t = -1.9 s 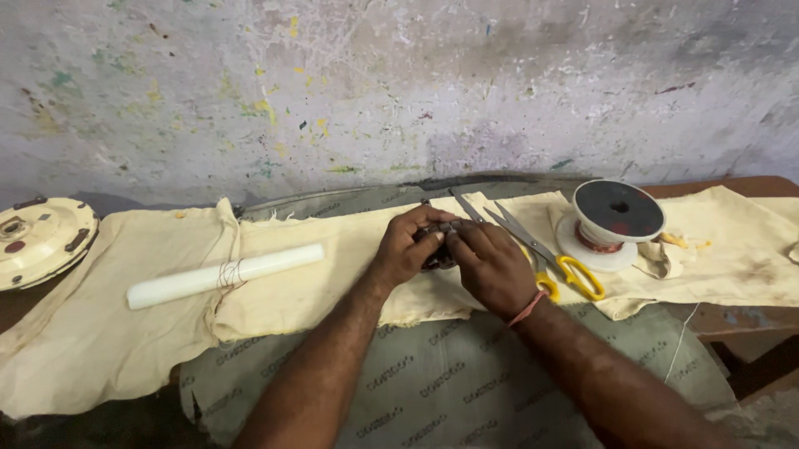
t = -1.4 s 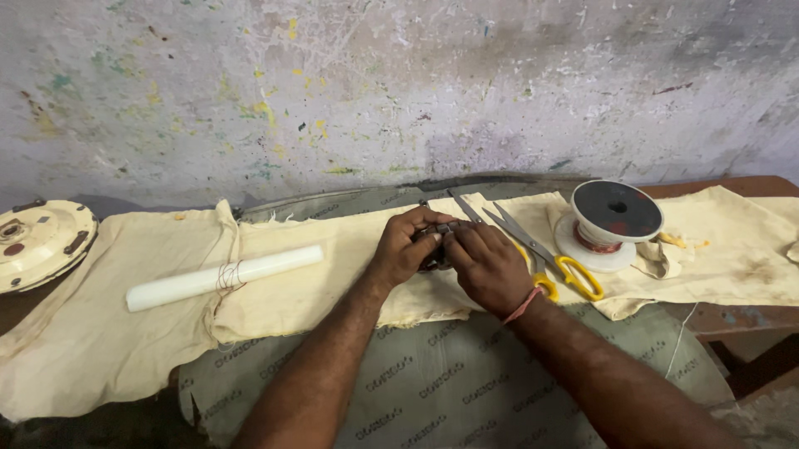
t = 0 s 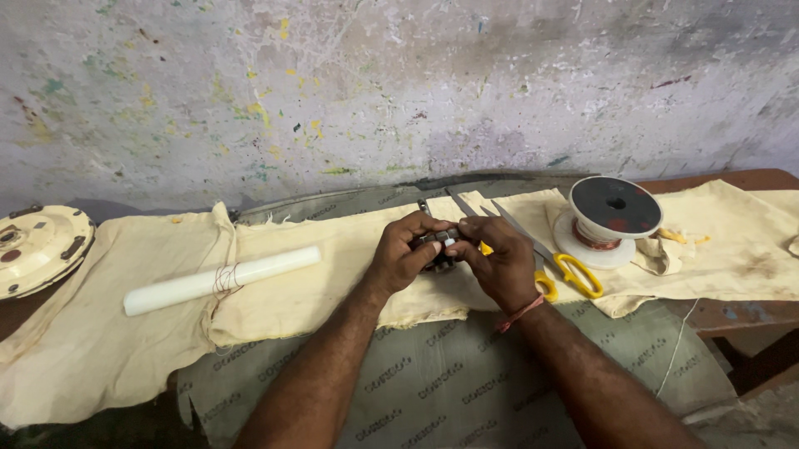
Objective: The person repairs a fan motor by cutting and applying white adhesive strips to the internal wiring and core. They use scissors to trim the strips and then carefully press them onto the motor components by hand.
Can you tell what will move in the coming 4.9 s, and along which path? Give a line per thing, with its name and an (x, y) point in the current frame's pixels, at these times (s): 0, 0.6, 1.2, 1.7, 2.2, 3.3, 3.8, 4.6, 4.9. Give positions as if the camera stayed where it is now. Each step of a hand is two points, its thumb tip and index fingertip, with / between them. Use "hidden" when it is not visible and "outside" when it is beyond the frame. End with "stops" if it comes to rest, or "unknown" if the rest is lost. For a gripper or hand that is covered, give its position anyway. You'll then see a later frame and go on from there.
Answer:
dark fan motor core with copper windings and shaft: (438, 248) (441, 248) (437, 249) (438, 249) (439, 249) (451, 245) (454, 246) (449, 254) (445, 254)
small white strip: (449, 242) (451, 242) (450, 244) (449, 244) (449, 243) (466, 227) (464, 216) (448, 230) (445, 231)
left hand: (434, 247)/(445, 231) (435, 247)/(447, 230) (436, 250)/(443, 234) (436, 251)/(444, 234) (437, 252)/(447, 232) (466, 289)/(427, 217) (444, 251)/(438, 227) (436, 254)/(435, 244) (440, 254)/(434, 243)
right hand: (450, 248)/(463, 228) (450, 246)/(463, 227) (450, 253)/(458, 228) (450, 254)/(458, 230) (450, 253)/(459, 232) (450, 250)/(454, 235) (474, 239)/(464, 220) (458, 254)/(451, 227) (457, 257)/(449, 230)

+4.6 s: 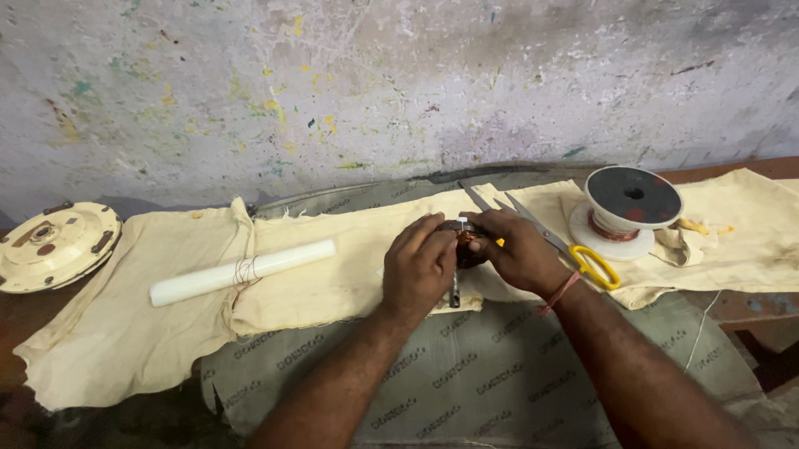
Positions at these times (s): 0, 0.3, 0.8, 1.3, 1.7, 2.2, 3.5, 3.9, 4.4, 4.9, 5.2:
left hand: (451, 242)/(449, 233) (454, 242)/(448, 232) (453, 240)/(451, 233) (452, 240)/(450, 232) (454, 240)/(453, 230) (455, 233)/(452, 224) (450, 216)/(450, 186) (448, 216)/(446, 186) (448, 217)/(449, 190) stops
right hand: (473, 243)/(466, 216) (472, 246)/(463, 219) (470, 243)/(463, 216) (471, 243)/(463, 217) (474, 239)/(465, 213) (479, 234)/(483, 226) (467, 232)/(474, 227) stops

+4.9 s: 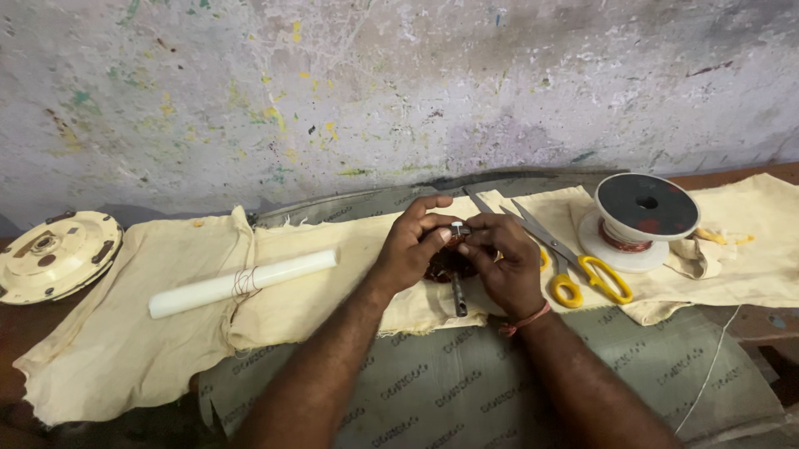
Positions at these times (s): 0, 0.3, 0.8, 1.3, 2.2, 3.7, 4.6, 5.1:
left hand: (446, 234)/(450, 202) (448, 230)/(453, 199) (450, 231)/(451, 203) (448, 227)/(448, 198) (447, 226)/(451, 206) (448, 234)/(445, 208) (446, 239)/(441, 212) (443, 237)/(439, 215)

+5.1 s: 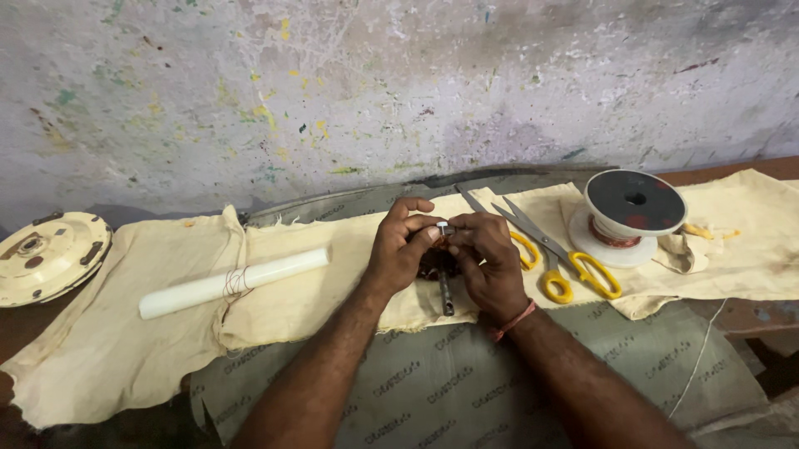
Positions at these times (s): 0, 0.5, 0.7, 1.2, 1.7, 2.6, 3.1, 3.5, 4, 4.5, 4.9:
left hand: (434, 233)/(430, 211) (429, 237)/(426, 220) (430, 254)/(422, 247) (434, 254)/(426, 245) (434, 252)/(429, 245) (434, 246)/(432, 235) (443, 219)/(449, 192) (443, 225)/(442, 194) (445, 228)/(435, 182) (440, 231)/(447, 219) (440, 237)/(446, 223)
right hand: (454, 249)/(454, 242) (461, 249)/(467, 229) (458, 252)/(464, 233) (457, 253)/(463, 235) (457, 250)/(465, 234) (461, 243)/(469, 230) (461, 244)/(462, 233) (457, 245)/(457, 235) (458, 245)/(455, 240) (464, 237)/(467, 222) (460, 239)/(463, 225)

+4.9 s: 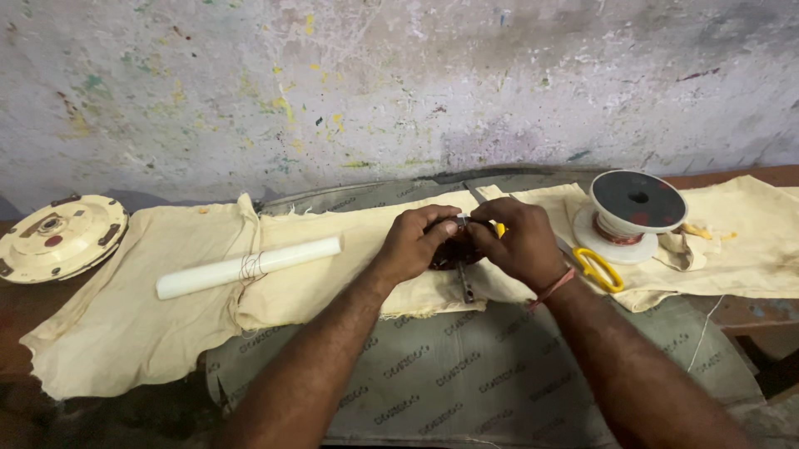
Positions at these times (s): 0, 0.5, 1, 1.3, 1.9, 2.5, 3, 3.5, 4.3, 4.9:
small white strip: (463, 216) (463, 216) (465, 220) (469, 214) (478, 200) (486, 187) hidden hidden hidden hidden
left hand: (453, 227)/(459, 214) (455, 231)/(455, 215) (459, 242)/(453, 227) (458, 240)/(449, 225) (455, 246)/(451, 230) (444, 232)/(442, 220) (454, 229)/(443, 215) (454, 212)/(460, 213) (459, 222)/(462, 210) (458, 230)/(450, 217)
right hand: (474, 228)/(476, 215) (464, 231)/(480, 223) (467, 212)/(466, 214) (470, 219)/(467, 225) (466, 225)/(472, 232) (494, 174)/(490, 185) (486, 240)/(473, 225) (484, 235)/(470, 222) (486, 240)/(468, 227) (481, 234)/(470, 222)

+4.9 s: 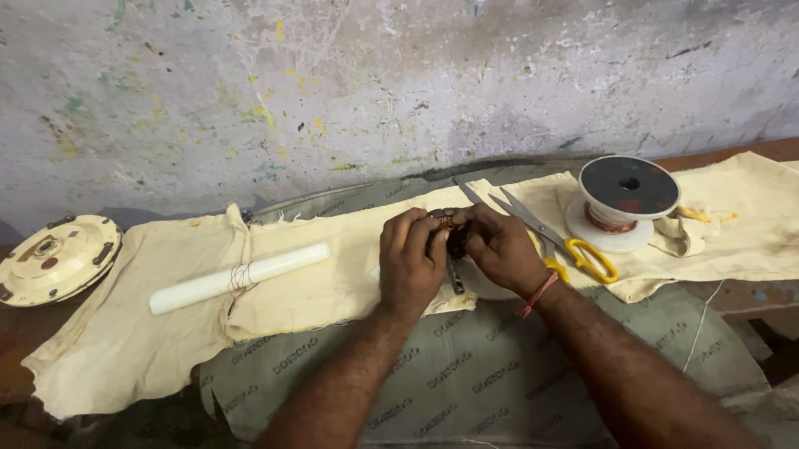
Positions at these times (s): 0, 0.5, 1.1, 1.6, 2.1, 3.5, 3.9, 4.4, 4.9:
right hand: (469, 235)/(457, 223) (473, 236)/(459, 225) (491, 216)/(488, 208) (460, 239)/(455, 223) (455, 242)/(455, 226) (460, 241)/(459, 230) (462, 241)/(455, 229) (460, 241)/(456, 229) (463, 246)/(448, 228)

